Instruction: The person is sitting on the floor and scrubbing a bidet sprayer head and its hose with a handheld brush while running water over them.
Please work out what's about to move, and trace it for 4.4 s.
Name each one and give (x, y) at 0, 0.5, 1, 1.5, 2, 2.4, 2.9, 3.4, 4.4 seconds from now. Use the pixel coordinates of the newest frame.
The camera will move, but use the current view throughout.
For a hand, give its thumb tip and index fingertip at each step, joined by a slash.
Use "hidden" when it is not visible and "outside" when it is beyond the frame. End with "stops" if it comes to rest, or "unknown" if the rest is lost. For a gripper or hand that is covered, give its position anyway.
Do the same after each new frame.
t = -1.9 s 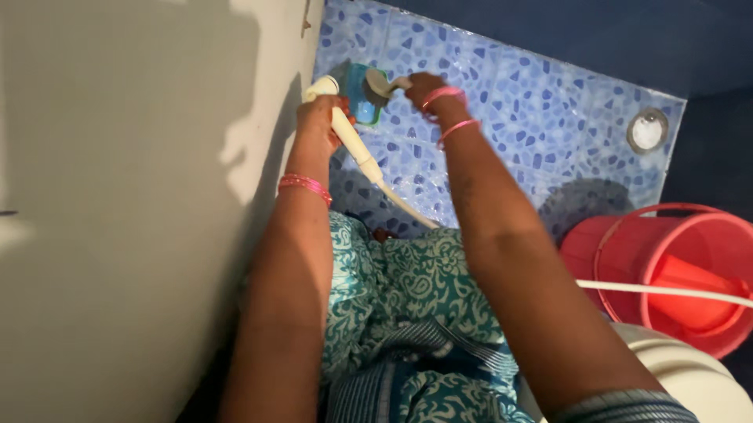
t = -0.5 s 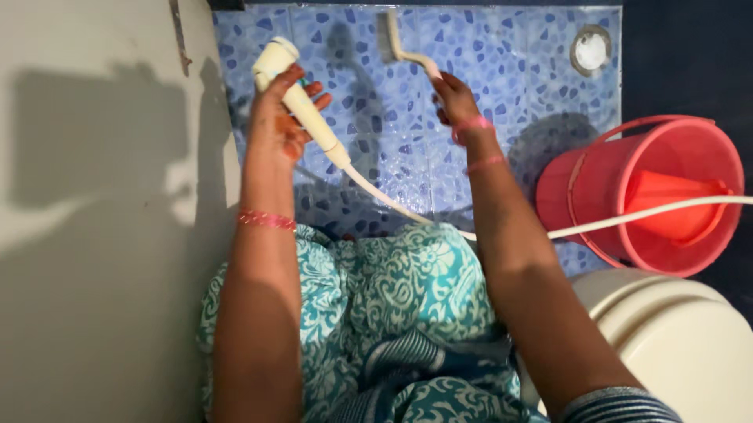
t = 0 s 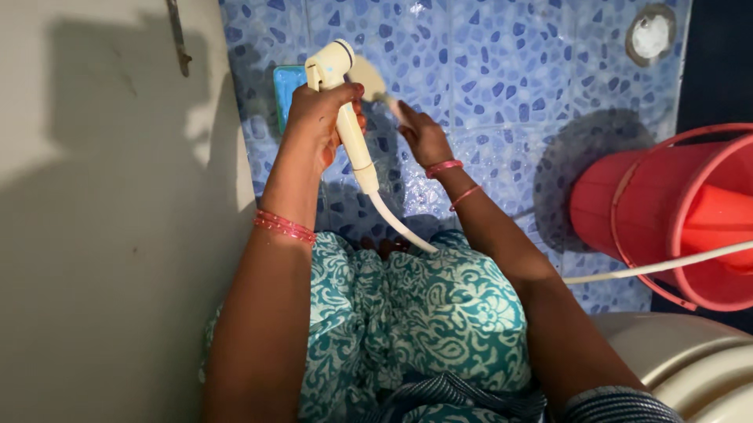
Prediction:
cream bidet sprayer with hose: (347, 120) (337, 119) (341, 122) (342, 112) (342, 106) (348, 129) (352, 123) (354, 127) (360, 126)
cream scrub brush with pink handle: (384, 99) (427, 104) (457, 108) (445, 110) (433, 111) (423, 112) (459, 117) (471, 123) (498, 129)
left hand: (357, 90)/(354, 89) (349, 91)/(345, 92) (352, 95)/(347, 95) (351, 78)/(349, 81) (350, 74)/(349, 77) (359, 104)/(354, 103) (363, 97)/(358, 95) (367, 103)/(362, 101) (376, 103)/(372, 101)
right hand: (403, 128)/(405, 100) (436, 132)/(442, 108) (454, 136)/(465, 112) (357, 125)/(354, 101) (355, 127)/(357, 115) (425, 139)/(435, 119) (453, 147)/(467, 122) (461, 151)/(476, 126) (480, 149)/(503, 127)

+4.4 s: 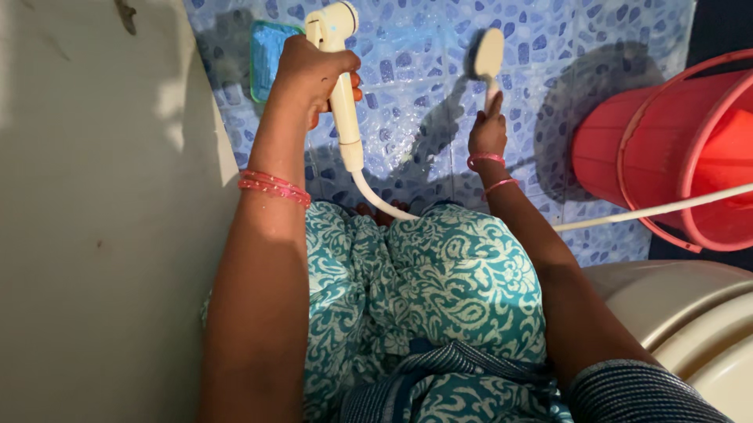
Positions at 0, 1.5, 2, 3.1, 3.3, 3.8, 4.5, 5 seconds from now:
cream scrub brush with pink handle: (492, 80) (435, 73) (442, 70) (445, 56) (369, 70) (522, 45) (394, 76) (499, 74)
right hand: (474, 104)/(497, 76) (443, 116)/(454, 81) (437, 105)/(461, 73) (440, 85)/(465, 49) (388, 107)/(391, 67) (498, 65)/(532, 28) (421, 111)/(423, 78) (480, 99)/(517, 77)

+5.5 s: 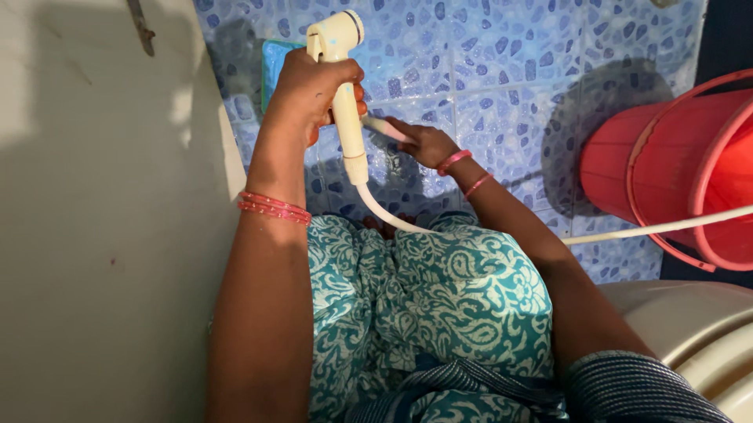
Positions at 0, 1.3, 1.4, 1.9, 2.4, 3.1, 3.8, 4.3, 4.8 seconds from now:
cream bidet sprayer with hose: (345, 101) (331, 127) (334, 134) (328, 138) (323, 120) (322, 106) (352, 116) (362, 109) (363, 105)
cream scrub brush with pink handle: (368, 121) (397, 109) (379, 140) (390, 122) (445, 70) (443, 52) (444, 89) (392, 135) (494, 96)
left hand: (358, 71)/(356, 73) (342, 98)/(335, 95) (343, 105)/(336, 100) (334, 99)/(311, 87) (327, 79)/(304, 67) (328, 60)/(296, 48) (368, 83)/(360, 66) (379, 71)/(367, 51) (379, 63)/(365, 47)
right hand: (396, 146)/(388, 111) (428, 132)/(432, 113) (410, 151)/(405, 130) (421, 141)/(420, 120) (451, 98)/(457, 71) (449, 76)/(461, 41) (458, 114)/(463, 87) (423, 145)/(426, 124) (493, 117)/(507, 118)

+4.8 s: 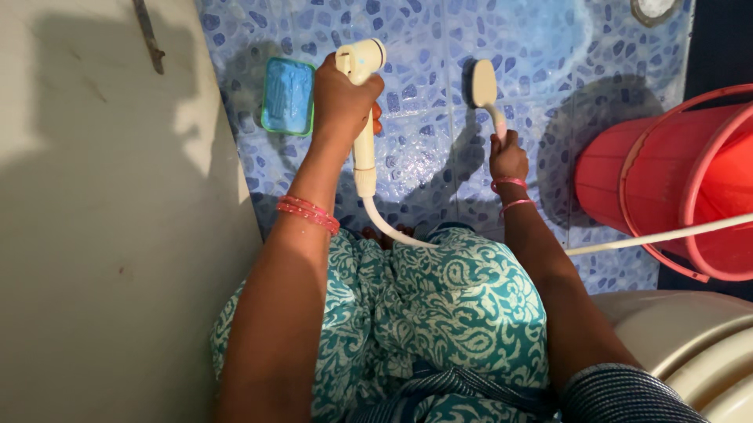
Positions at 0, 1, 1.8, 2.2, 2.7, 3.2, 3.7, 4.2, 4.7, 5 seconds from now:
cream bidet sprayer with hose: (364, 119) (359, 120) (376, 131) (382, 144) (378, 141) (350, 126) (330, 110) (331, 112) (337, 119) (338, 120)
cream scrub brush with pink handle: (492, 109) (477, 105) (464, 117) (428, 140) (543, 125) (396, 139) (456, 84) (444, 65) (372, 104) (456, 69)
left hand: (380, 78)/(366, 63) (374, 83)/(361, 66) (400, 103)/(391, 88) (405, 117)/(401, 103) (397, 112)/(384, 93) (363, 89)/(340, 69) (341, 68)/(332, 60) (342, 71)/(332, 64) (350, 78)/(338, 72) (350, 78)/(336, 72)
right hand: (491, 129)/(504, 130) (475, 133)/(488, 135) (464, 144)/(479, 142) (447, 160)/(456, 151) (536, 133)/(549, 137) (423, 154)/(434, 152) (453, 101)/(471, 100) (440, 83)/(461, 80) (390, 122)/(406, 115) (455, 88)/(473, 92)

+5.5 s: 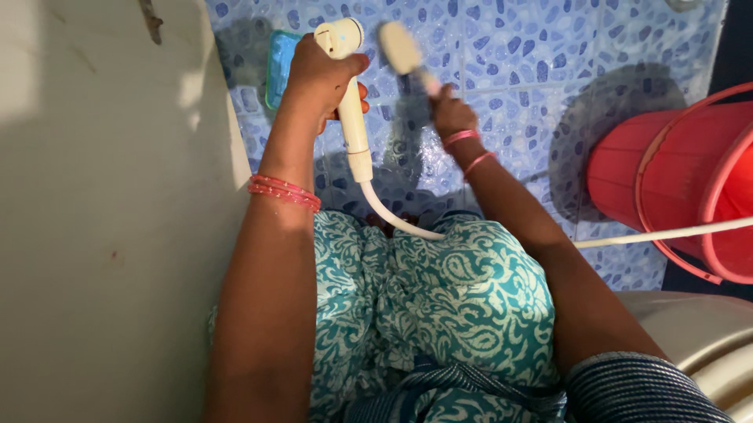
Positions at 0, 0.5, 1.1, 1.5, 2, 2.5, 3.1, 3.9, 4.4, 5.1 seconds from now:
cream bidet sprayer with hose: (349, 102) (353, 101) (351, 102) (354, 102) (352, 103) (353, 103) (354, 102) (335, 156) (338, 134) (342, 135)
cream scrub brush with pink handle: (419, 72) (425, 93) (515, 87) (384, 104) (450, 77) (434, 51) (379, 105) (377, 93) (480, 64) (490, 67)
left hand: (366, 60)/(354, 54) (370, 59)/(357, 53) (368, 65)/(358, 56) (367, 63)/(361, 55) (365, 65)/(359, 57) (367, 65)/(359, 57) (367, 63)/(360, 58) (351, 125)/(352, 117) (351, 92)/(350, 100) (355, 103)/(351, 109)
right hand: (428, 93)/(449, 84) (429, 127)/(445, 122) (497, 102)/(515, 108) (401, 131)/(413, 121) (446, 104)/(462, 101) (438, 74)/(456, 72) (389, 123)/(399, 116) (391, 114)/(404, 105) (468, 79)/(491, 58) (477, 78)/(497, 74)

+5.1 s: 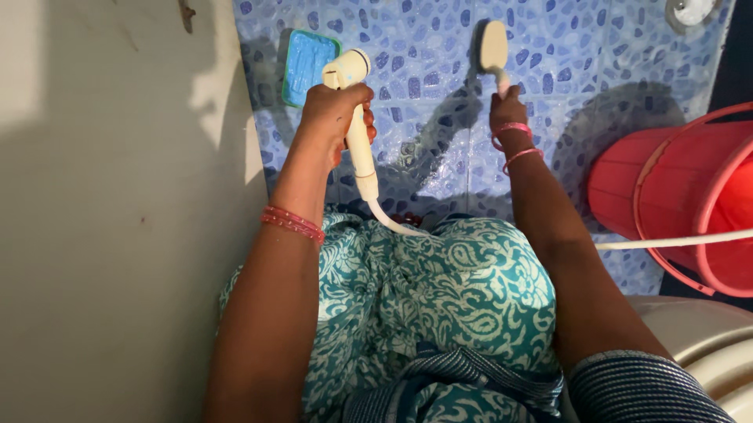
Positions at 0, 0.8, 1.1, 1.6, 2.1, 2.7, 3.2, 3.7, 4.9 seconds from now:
cream scrub brush with pink handle: (499, 72) (526, 73) (470, 72) (511, 58) (434, 50) (566, 92) (418, 79) (508, 85) (488, 67)
right hand: (486, 82)/(505, 79) (513, 81)/(538, 78) (461, 84)/(481, 78) (502, 66)/(521, 66) (434, 66)/(450, 57) (551, 92)/(562, 102) (423, 100)/(439, 89) (500, 100)/(519, 97) (484, 86)/(501, 81)

